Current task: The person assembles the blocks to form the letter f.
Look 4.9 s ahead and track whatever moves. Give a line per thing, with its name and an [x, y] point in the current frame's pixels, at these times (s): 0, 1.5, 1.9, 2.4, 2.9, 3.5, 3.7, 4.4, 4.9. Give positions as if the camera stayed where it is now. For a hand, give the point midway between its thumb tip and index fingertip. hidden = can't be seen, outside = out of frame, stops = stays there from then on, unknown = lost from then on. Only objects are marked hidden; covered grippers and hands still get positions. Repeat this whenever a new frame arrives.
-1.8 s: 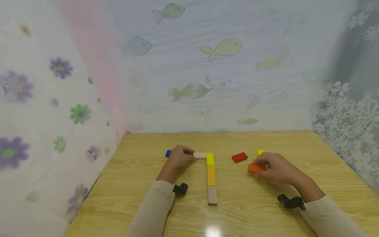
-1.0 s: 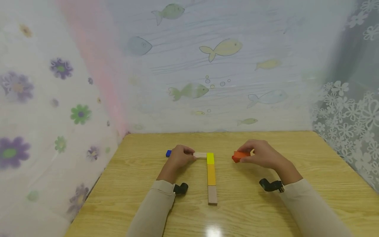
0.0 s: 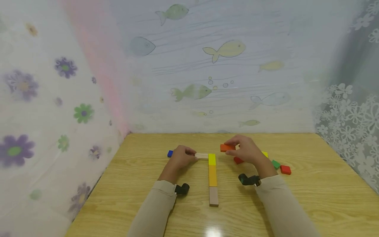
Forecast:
orange rectangular block: [227, 148] [222, 156] stops
right hand: [223, 149] [218, 156] stops

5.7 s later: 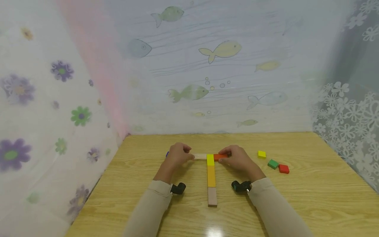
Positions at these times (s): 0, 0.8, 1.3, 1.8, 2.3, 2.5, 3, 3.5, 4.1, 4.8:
blue rectangular block: [167, 155] [167, 155] [173, 155] [173, 154] [175, 154] [176, 155] [180, 149] [192, 143] [207, 145] [211, 145]
left hand: [191, 153] [173, 148] [171, 158] [172, 158] [173, 160] [174, 160] [179, 152] [189, 147] [204, 147] [209, 147]

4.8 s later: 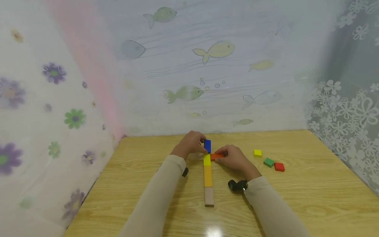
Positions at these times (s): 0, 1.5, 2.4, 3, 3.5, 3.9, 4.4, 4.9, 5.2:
left hand: [205, 147] [204, 149] [203, 148] [203, 148] [203, 148] [201, 146] [192, 149] [193, 154] [193, 156]

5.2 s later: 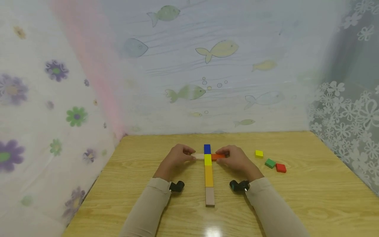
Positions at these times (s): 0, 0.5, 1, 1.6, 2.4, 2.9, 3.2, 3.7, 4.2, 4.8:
long red block: hidden hidden [235, 159] [235, 159] [238, 156] [237, 157] [236, 157] [235, 152] [227, 140] [217, 136]
right hand: [214, 157] [215, 154] [220, 149] [237, 152] [238, 156] [237, 156] [238, 157] [236, 153] [228, 142] [218, 142]

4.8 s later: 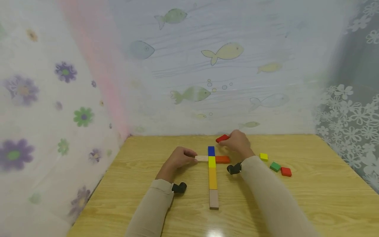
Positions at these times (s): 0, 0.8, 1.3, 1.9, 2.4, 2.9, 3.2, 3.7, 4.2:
long red block: [222, 139] [215, 140] [215, 141] stops
right hand: [222, 145] [215, 144] stops

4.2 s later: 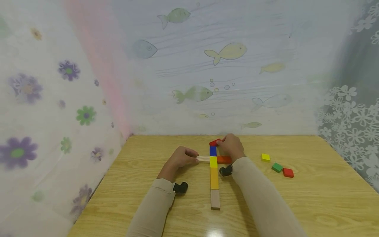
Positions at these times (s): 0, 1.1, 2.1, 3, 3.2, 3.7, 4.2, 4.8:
small yellow square block: [266, 157] [266, 157] hidden [266, 157] [266, 157] [265, 157] [262, 152] [253, 147]
right hand: [218, 145] [224, 145] [251, 149] [261, 158] [263, 158] [265, 159] [261, 154] [252, 149]

